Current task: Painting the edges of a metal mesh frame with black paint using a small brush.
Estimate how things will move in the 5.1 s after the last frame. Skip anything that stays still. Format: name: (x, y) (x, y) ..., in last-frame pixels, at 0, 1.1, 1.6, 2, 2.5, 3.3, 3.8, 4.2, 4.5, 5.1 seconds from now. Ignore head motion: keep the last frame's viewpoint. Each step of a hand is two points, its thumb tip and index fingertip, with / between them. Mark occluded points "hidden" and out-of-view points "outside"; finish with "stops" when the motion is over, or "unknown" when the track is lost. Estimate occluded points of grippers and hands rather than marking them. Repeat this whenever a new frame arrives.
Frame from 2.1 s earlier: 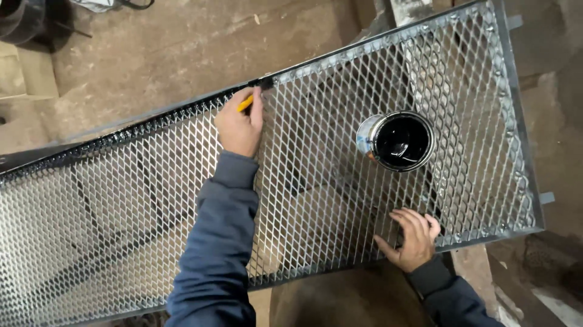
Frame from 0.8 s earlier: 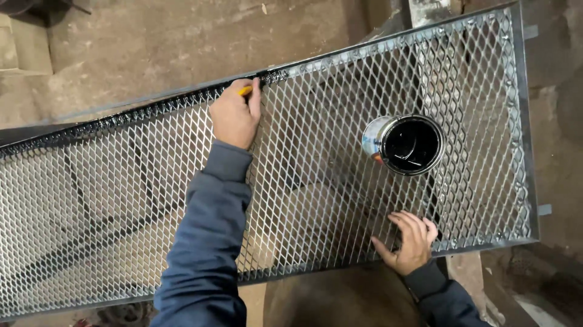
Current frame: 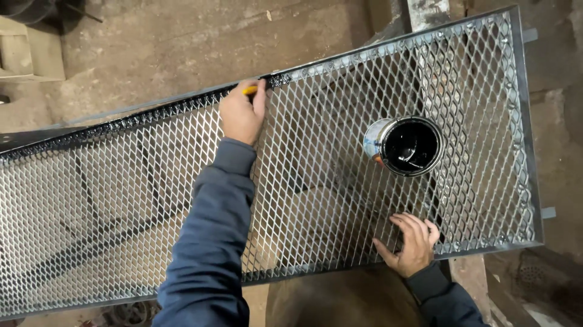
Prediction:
small paintbrush with yellow handle: (254, 88) (261, 91) (251, 112) (242, 117) (246, 96) (255, 98) (369, 153) (397, 142) (392, 137) (389, 137)
left hand: (261, 84)/(257, 87) (263, 91)/(259, 90) (253, 115)/(248, 105) (240, 118)/(235, 109) (251, 92)/(251, 91) (260, 94)/(259, 88) (364, 159)/(363, 145) (401, 153)/(398, 139) (395, 146)/(391, 134) (393, 144)/(388, 133)

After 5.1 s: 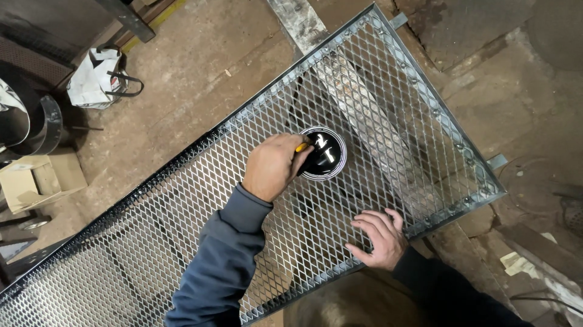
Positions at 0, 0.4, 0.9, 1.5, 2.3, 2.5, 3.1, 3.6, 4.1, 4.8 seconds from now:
small paintbrush with yellow handle: (305, 145) (278, 164) (204, 163) (210, 148) (225, 129) (225, 123) (218, 124) (217, 124) (229, 108) (231, 101)
left hand: (310, 151)/(304, 143) (260, 165)/(269, 161) (194, 167)/(201, 160) (215, 141)/(212, 137) (229, 124)/(225, 125) (229, 119)/(224, 125) (224, 119)/(222, 125) (222, 118)/(217, 126) (230, 107)/(226, 108) (235, 104)/(223, 102)

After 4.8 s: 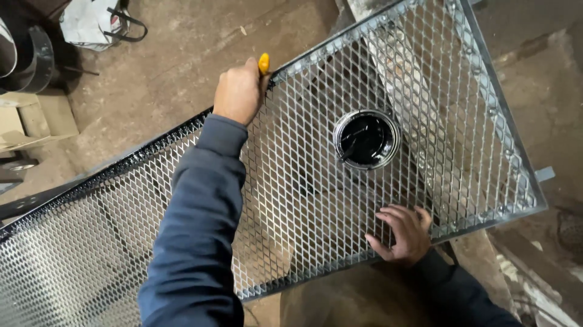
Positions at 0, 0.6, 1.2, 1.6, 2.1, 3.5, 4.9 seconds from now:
small paintbrush with yellow handle: (264, 71) (266, 75) (249, 80) (262, 77) (259, 86) (233, 118) (230, 126)
left hand: (268, 75)/(255, 71) (268, 78)/(260, 73) (254, 82)/(244, 80) (263, 80)/(253, 78) (264, 84)/(255, 84) (234, 125)/(233, 108) (230, 128)/(229, 116)

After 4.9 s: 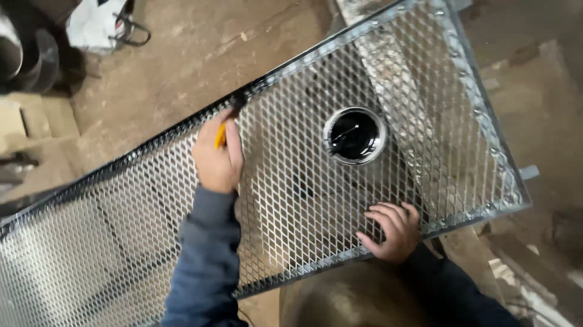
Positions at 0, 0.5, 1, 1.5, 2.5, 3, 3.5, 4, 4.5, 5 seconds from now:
small paintbrush with yellow handle: (229, 120) (336, 143) (336, 127) (335, 128) (256, 93) (267, 86) (269, 76) (271, 76) (261, 81) (256, 81)
left hand: (229, 122)/(228, 110) (339, 150)/(340, 134) (340, 133)/(336, 123) (338, 134)/(336, 123) (259, 90)/(255, 88) (271, 83)/(268, 81) (273, 72)/(271, 72) (276, 72)/(272, 71) (270, 76)/(266, 79) (262, 76)/(257, 80)

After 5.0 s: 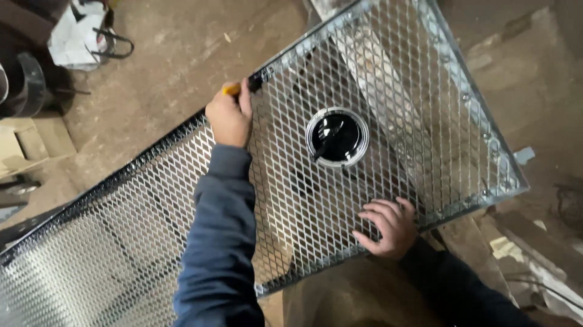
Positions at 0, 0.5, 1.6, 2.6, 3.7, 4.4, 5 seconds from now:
small paintbrush with yellow handle: (240, 87) (260, 87) (249, 88) (236, 111) (297, 35) (249, 75) (272, 61)
left hand: (245, 81)/(241, 85) (266, 85)/(261, 78) (250, 86)/(245, 88) (240, 111)/(234, 101) (301, 39)/(286, 31) (253, 78)/(240, 66) (273, 63)/(260, 56)

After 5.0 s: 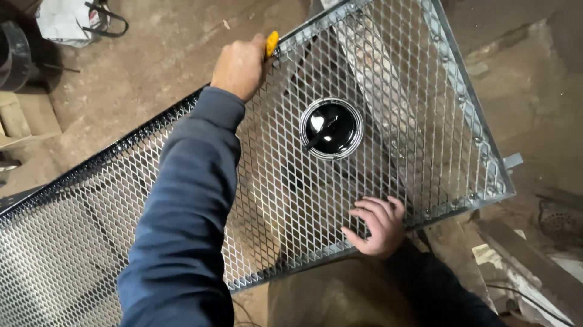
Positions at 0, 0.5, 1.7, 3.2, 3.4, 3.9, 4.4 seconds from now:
small paintbrush with yellow handle: (269, 51) (262, 53) (307, 132) (270, 133) (241, 108) (261, 58) (278, 48)
left hand: (270, 53)/(257, 44) (263, 56)/(253, 47) (311, 140)/(307, 127) (239, 127)/(258, 134) (214, 112)/(238, 111) (266, 55)/(262, 55) (286, 46)/(281, 47)
right hand: (345, 227)/(353, 210) (344, 226)/(354, 210) (346, 229)/(353, 211) (388, 195)/(407, 175) (392, 189)/(413, 168) stops

